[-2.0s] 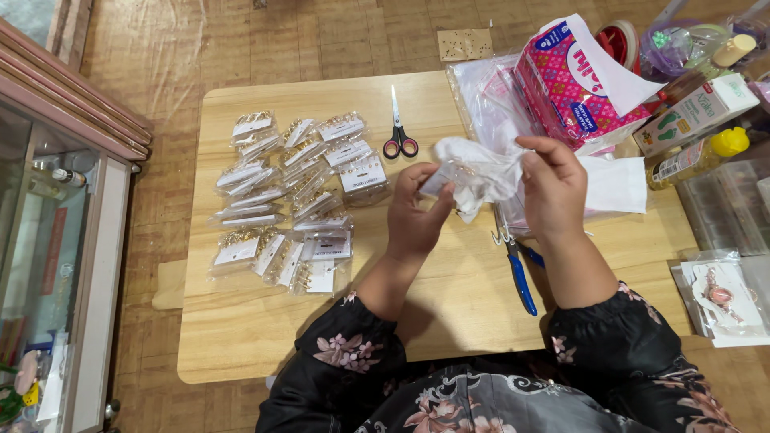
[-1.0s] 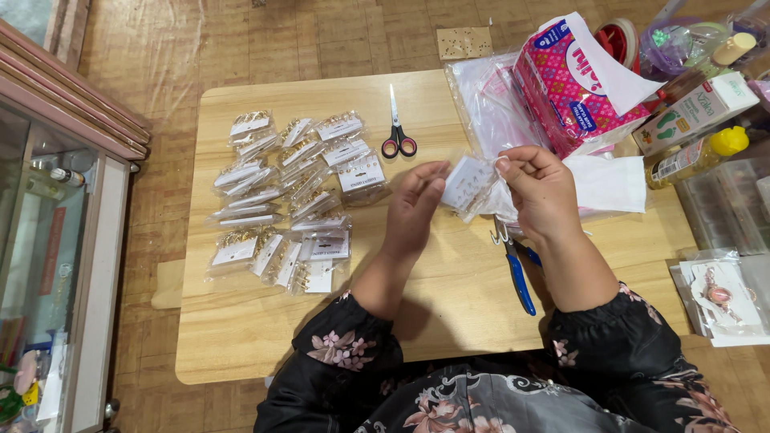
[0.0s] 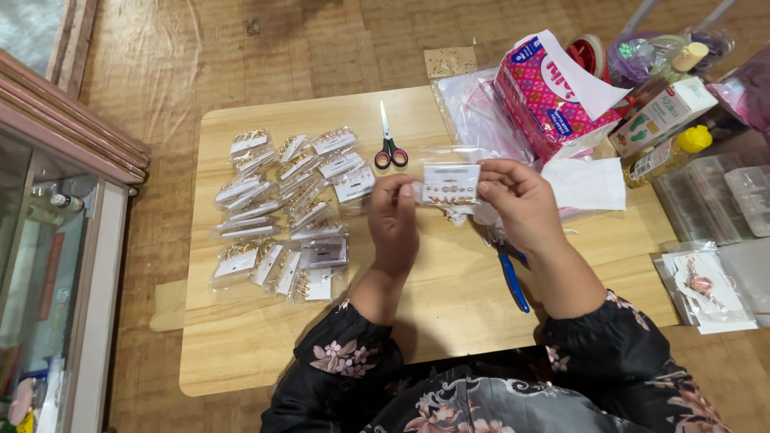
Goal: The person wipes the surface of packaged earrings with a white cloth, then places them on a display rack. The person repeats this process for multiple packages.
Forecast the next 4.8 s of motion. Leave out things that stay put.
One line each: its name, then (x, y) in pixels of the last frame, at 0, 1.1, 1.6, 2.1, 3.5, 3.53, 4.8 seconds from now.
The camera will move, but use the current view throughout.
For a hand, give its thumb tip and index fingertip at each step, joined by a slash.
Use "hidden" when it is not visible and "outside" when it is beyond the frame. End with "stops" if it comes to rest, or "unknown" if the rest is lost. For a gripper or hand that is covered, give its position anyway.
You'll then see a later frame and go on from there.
packaged gold earrings on white card: (450, 185) (481, 193) (537, 189) outside outside outside outside
left hand: (409, 189)/(413, 179) (450, 206)/(453, 189) (466, 221)/(466, 206) (553, 225)/(570, 221) (591, 205)/(606, 201) (591, 205)/(606, 202) (582, 212)/(593, 217)
right hand: (483, 186)/(481, 166) (517, 201)/(520, 172) (575, 203)/(583, 172) outside outside outside outside

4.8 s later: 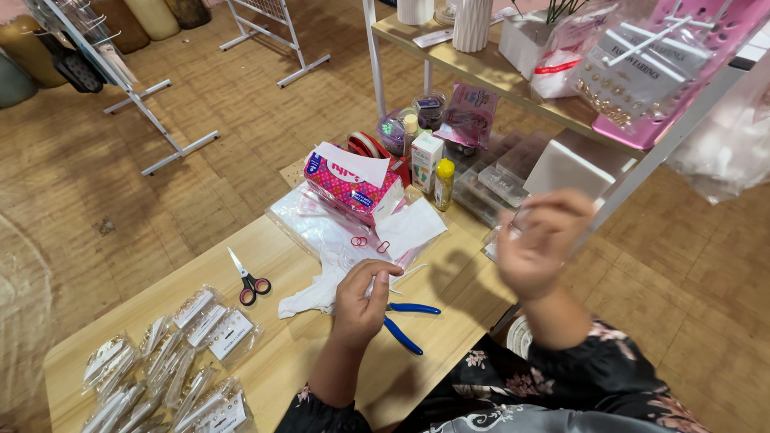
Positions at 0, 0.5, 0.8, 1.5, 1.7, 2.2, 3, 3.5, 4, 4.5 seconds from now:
packaged gold earrings on white card: (628, 77) (628, 77) (628, 77) (630, 85) (631, 87) (632, 93) stops
left hand: (383, 273)/(394, 271) (307, 261)/(341, 236) (306, 303)/(325, 274) (293, 330)/(299, 318) (295, 334)/(301, 321) (290, 337)/(298, 325) (293, 334)/(300, 322) stops
right hand: (504, 213)/(526, 223) (338, 345)/(310, 314) (319, 304)/(303, 272) (335, 291)/(324, 285) (386, 226)/(388, 203) (621, 139)/(611, 130) (640, 157)/(618, 156) (643, 154)/(618, 155) (632, 148)/(608, 150) (631, 143)/(612, 147)

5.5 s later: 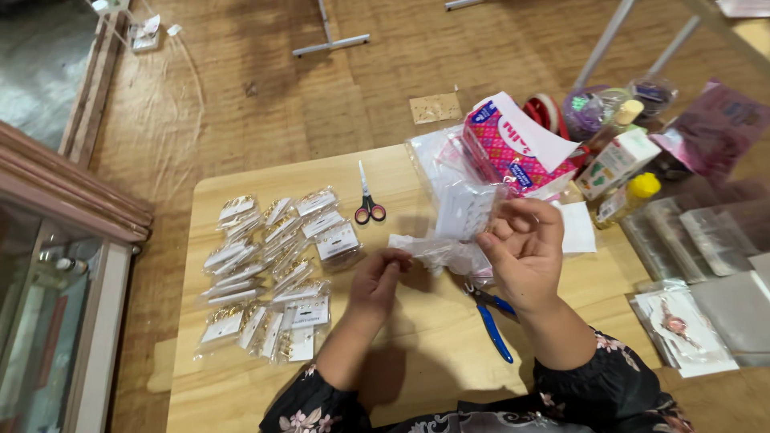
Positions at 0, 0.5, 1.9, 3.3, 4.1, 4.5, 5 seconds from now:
packaged gold earrings on white card: (467, 210) (452, 215) (462, 224) (415, 227) (427, 219) stops
packaged gold earrings on white card: (338, 243) (338, 243) (338, 243) (338, 243) (338, 243) (355, 249) (361, 240)
left hand: (396, 266)/(406, 258) (399, 267)/(410, 261) (403, 268)/(414, 262) (396, 257)/(401, 245) (399, 280)/(373, 251) (389, 278)/(372, 261) (373, 270)/(356, 235)
right hand: (484, 241)/(514, 204) (466, 244)/(496, 201) (498, 224)/(489, 194) (446, 233)/(449, 210) (454, 228)/(459, 210) stops

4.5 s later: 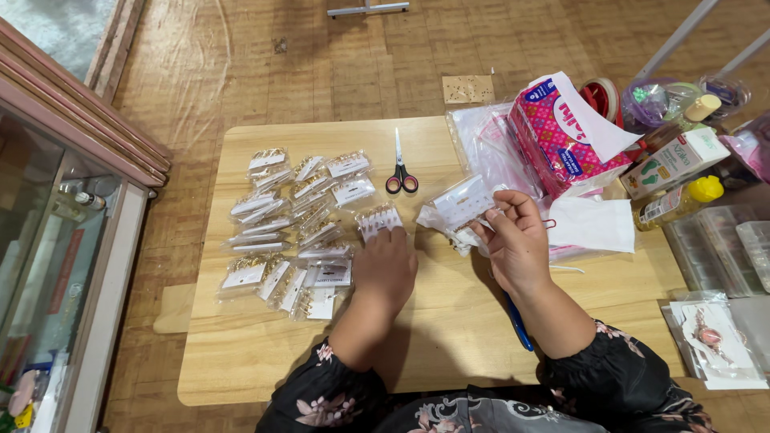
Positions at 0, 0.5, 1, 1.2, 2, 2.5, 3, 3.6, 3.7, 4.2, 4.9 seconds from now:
packaged gold earrings on white card: (463, 202) (465, 206) (471, 200) (474, 199) (476, 200) (482, 199) (491, 199) (488, 203) (488, 203) (484, 205) (476, 209)
packaged gold earrings on white card: (380, 224) (389, 216) (411, 203) (408, 197) (409, 199) (410, 201) (408, 203) (406, 202) (410, 203) (398, 197) (412, 208)
left hand: (415, 256)/(398, 237) (399, 246)/(387, 208) (393, 211)/(394, 198) (386, 210)/(391, 199) (384, 209)/(392, 199) (383, 208)/(393, 200) (380, 208)/(394, 203) (378, 209)/(391, 201) (381, 209)/(391, 202) (378, 209)/(381, 192) (434, 243)/(439, 221)
right hand: (494, 213)/(500, 195) (495, 214)/(503, 196) (502, 208)/(508, 191) (504, 205)/(509, 191) (506, 205)/(511, 191) (510, 206)/(521, 190) (520, 205)/(528, 189) (518, 207)/(524, 191) (518, 208)/(524, 191) (515, 208)/(521, 192) (503, 208)/(506, 192)

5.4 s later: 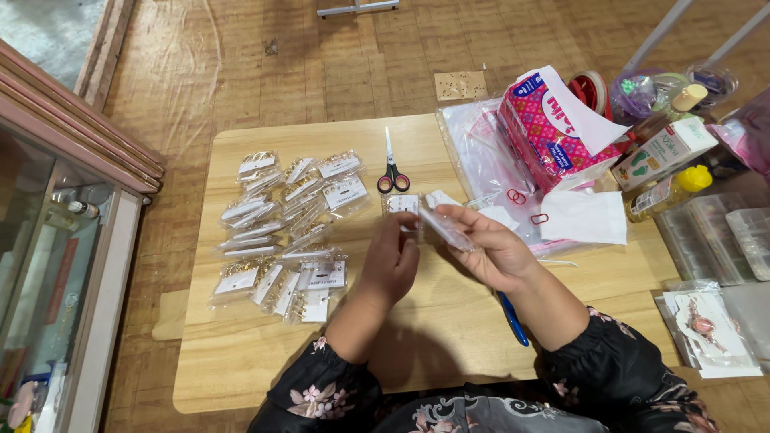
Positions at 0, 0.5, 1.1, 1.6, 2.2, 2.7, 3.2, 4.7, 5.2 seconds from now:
packaged gold earrings on white card: (445, 229) (434, 232) (432, 231) (457, 207) (458, 200) (457, 204) (455, 211) (441, 211) (440, 211)
left hand: (413, 238)/(416, 221) (409, 228)/(410, 222) (402, 224)/(410, 221) (403, 223)/(410, 216) (409, 228)/(418, 232) stops
right hand: (466, 238)/(441, 212) (451, 230)/(436, 220) (463, 222)/(452, 216) (486, 204)/(482, 198) (487, 210)/(485, 198) (482, 216)/(483, 202) (483, 214)/(481, 199) (485, 223)/(472, 203) (483, 221)/(470, 203)

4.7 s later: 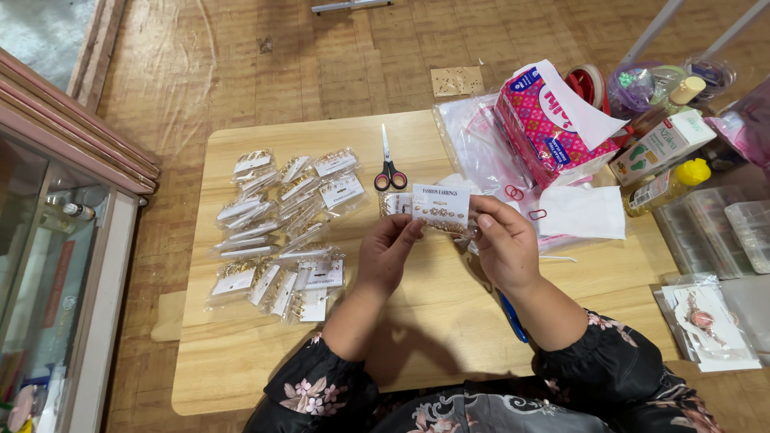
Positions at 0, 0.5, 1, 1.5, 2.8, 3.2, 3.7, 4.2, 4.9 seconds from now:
white cloth: (467, 235) (467, 235) (467, 235) (467, 235) (467, 235) (467, 235) (467, 235) (467, 235) (481, 217)
packaged gold earrings on white card: (440, 207) (439, 207) (545, 184) outside outside outside hidden hidden hidden
packaged gold earrings on white card: (397, 204) (397, 204) (397, 204) (397, 204) (397, 204) (397, 204) (397, 204) (402, 212) (401, 219)
left hand: (416, 228)/(420, 225) (414, 227)/(418, 225) (416, 233)/(420, 226) (421, 227)/(425, 222) (426, 223)/(430, 219) (426, 223)/(430, 218) (397, 223)/(406, 233) (415, 232)/(390, 198) (414, 229)/(378, 184)
right hand: (485, 219)/(472, 199) (483, 217)/(469, 199) (563, 212)/(614, 179) outside outside outside (548, 220)/(546, 206) (518, 184)/(512, 171) (515, 205)/(519, 198)

